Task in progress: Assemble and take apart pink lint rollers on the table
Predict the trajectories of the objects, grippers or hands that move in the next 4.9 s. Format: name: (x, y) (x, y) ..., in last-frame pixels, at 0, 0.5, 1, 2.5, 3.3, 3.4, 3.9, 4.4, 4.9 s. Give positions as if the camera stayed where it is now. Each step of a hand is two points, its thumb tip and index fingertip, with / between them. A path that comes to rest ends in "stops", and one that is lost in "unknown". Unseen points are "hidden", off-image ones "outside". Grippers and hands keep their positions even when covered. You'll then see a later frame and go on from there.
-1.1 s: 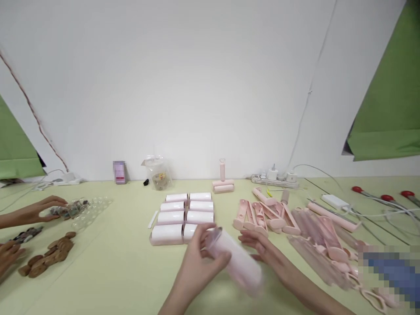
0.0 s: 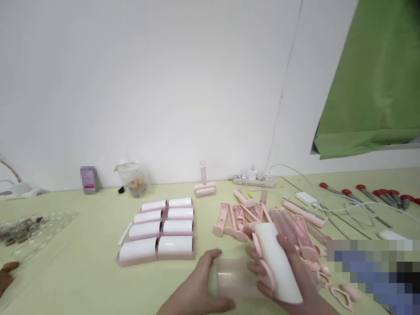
white adhesive roll: (278, 262) (249, 284) (239, 294) (247, 276) (191, 267) (189, 264) (208, 233) (214, 251) (213, 284)
pink roller frame: (221, 219) (221, 219) (221, 219) (221, 219) (220, 218) (220, 200) (234, 245) (233, 256) (232, 300)
left hand: (230, 299)/(220, 251) (233, 282)/(232, 262) (224, 268)/(239, 262) (223, 280)/(220, 252) (195, 240)/(192, 229) (193, 238)/(188, 227) (207, 212)/(204, 210) (225, 240)/(218, 223) outside/(229, 269)
right hand: (272, 232)/(251, 233) (245, 269)/(231, 291) (238, 289)/(215, 301) (242, 271)/(237, 235) (215, 219)/(217, 216) (223, 199)/(221, 197) (225, 206)/(223, 210) (220, 220)/(217, 219) (245, 284)/(240, 282)

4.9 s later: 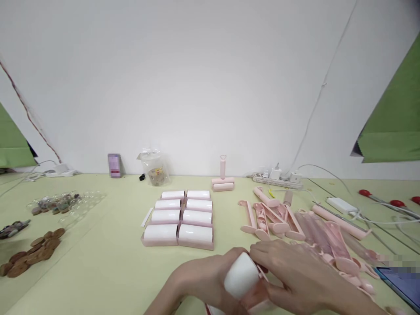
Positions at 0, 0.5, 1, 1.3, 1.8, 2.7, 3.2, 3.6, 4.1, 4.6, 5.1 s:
white adhesive roll: (239, 277) (226, 273) (228, 280) (235, 249) (266, 271) (242, 279) (254, 283) (256, 282) (256, 283) (254, 283) hidden
translucent pink roller cover: (263, 278) (263, 278) (263, 278) (263, 278) (261, 284) (240, 281) (255, 285) (257, 286) (255, 287) (254, 285) (259, 304)
pink roller frame: (253, 296) (238, 293) (237, 301) (249, 243) (262, 255) (243, 267) (254, 268) (256, 267) (254, 270) (245, 269) (253, 289)
translucent pink roller handle: hidden hidden hidden hidden hidden hidden (309, 210) (301, 204) (261, 259) (256, 260) hidden
left hand: outside/(253, 265) outside/(244, 263) outside/(247, 265) (252, 266)/(229, 214) (244, 300)/(234, 249) (237, 293)/(231, 256) (233, 286)/(235, 251) (235, 286)/(241, 257) (237, 289)/(241, 262) (238, 293)/(233, 248) outside/(240, 295)
right hand: (272, 283)/(267, 280) (264, 275)/(257, 275) (262, 282)/(262, 273) (255, 257)/(247, 248) (267, 262)/(261, 250) (256, 279)/(260, 273) (303, 209)/(308, 216) (302, 205)/(300, 206) (276, 261)/(262, 259) (261, 261)/(264, 266) (271, 268)/(273, 275)

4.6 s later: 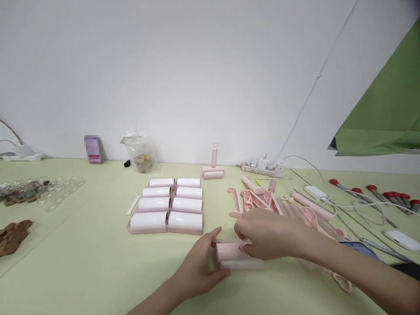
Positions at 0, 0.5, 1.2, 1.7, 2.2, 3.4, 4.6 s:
white adhesive roll: (241, 263) hidden hidden hidden (243, 279) (238, 270) (279, 294)
translucent pink roller cover: (241, 266) (244, 281) (240, 271) (237, 265) (240, 282) (239, 275) (280, 300)
pink roller frame: (233, 251) (238, 268) (246, 272) (250, 272) (257, 277) (239, 257) (271, 274)
translucent pink roller handle: (245, 244) hidden hidden hidden hidden (240, 239) (271, 252)
left hand: (225, 273)/(223, 233) outside/(227, 274) (267, 313)/(235, 264) (276, 306)/(235, 277) outside/(249, 303) (228, 276)/(231, 241) (245, 241)/(243, 215)
right hand: (250, 245)/(252, 249) (258, 250)/(260, 256) (263, 253)/(261, 260) (265, 251)/(260, 257) (265, 256)/(261, 261) (327, 257)/(322, 253) (318, 248)/(313, 246)

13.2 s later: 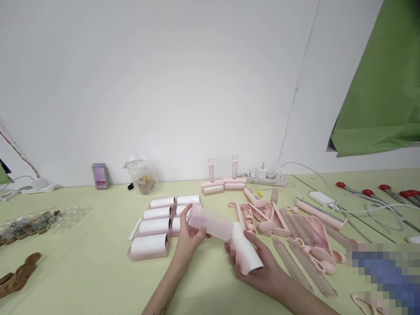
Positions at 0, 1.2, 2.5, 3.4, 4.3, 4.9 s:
white adhesive roll: (246, 248) (246, 282) (220, 235) (241, 263) (197, 249) (195, 249)
translucent pink roller cover: (211, 223) (226, 254) stops
pink roller frame: (238, 214) (238, 214) (238, 214) (238, 214) (232, 200) (234, 217)
left hand: (207, 223)/(194, 208) (218, 245)/(227, 232) (203, 243)/(194, 217) (227, 267)/(218, 227) (196, 227)/(191, 219) (194, 229)/(195, 228)
right hand: (242, 232)/(231, 236) (235, 259)/(230, 287) (244, 241)/(245, 221) (239, 295)/(239, 228) (233, 202)/(239, 208) (228, 215)/(229, 218)

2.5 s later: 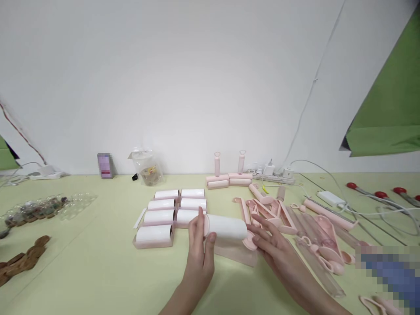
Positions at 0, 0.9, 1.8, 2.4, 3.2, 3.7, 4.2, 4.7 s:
white adhesive roll: (226, 228) (248, 257) (203, 241) (202, 241) (200, 242) (209, 243) (235, 274) (235, 298)
pink roller frame: (243, 210) (243, 210) (239, 195) (243, 211) (214, 241) (226, 244) (249, 291) outside
left hand: (209, 235)/(200, 210) (236, 261)/(224, 221) (202, 220)/(197, 211) (201, 222)/(201, 221) (194, 223)/(200, 221) (224, 237)/(202, 214) outside/(238, 248) outside/(237, 301)
right hand: (252, 236)/(252, 217) (245, 288)/(248, 223) (240, 197)/(245, 203) (236, 210)/(237, 213) (211, 239)/(221, 247) (223, 242)/(229, 251) (262, 285)/(261, 279) (267, 312)/(260, 311)

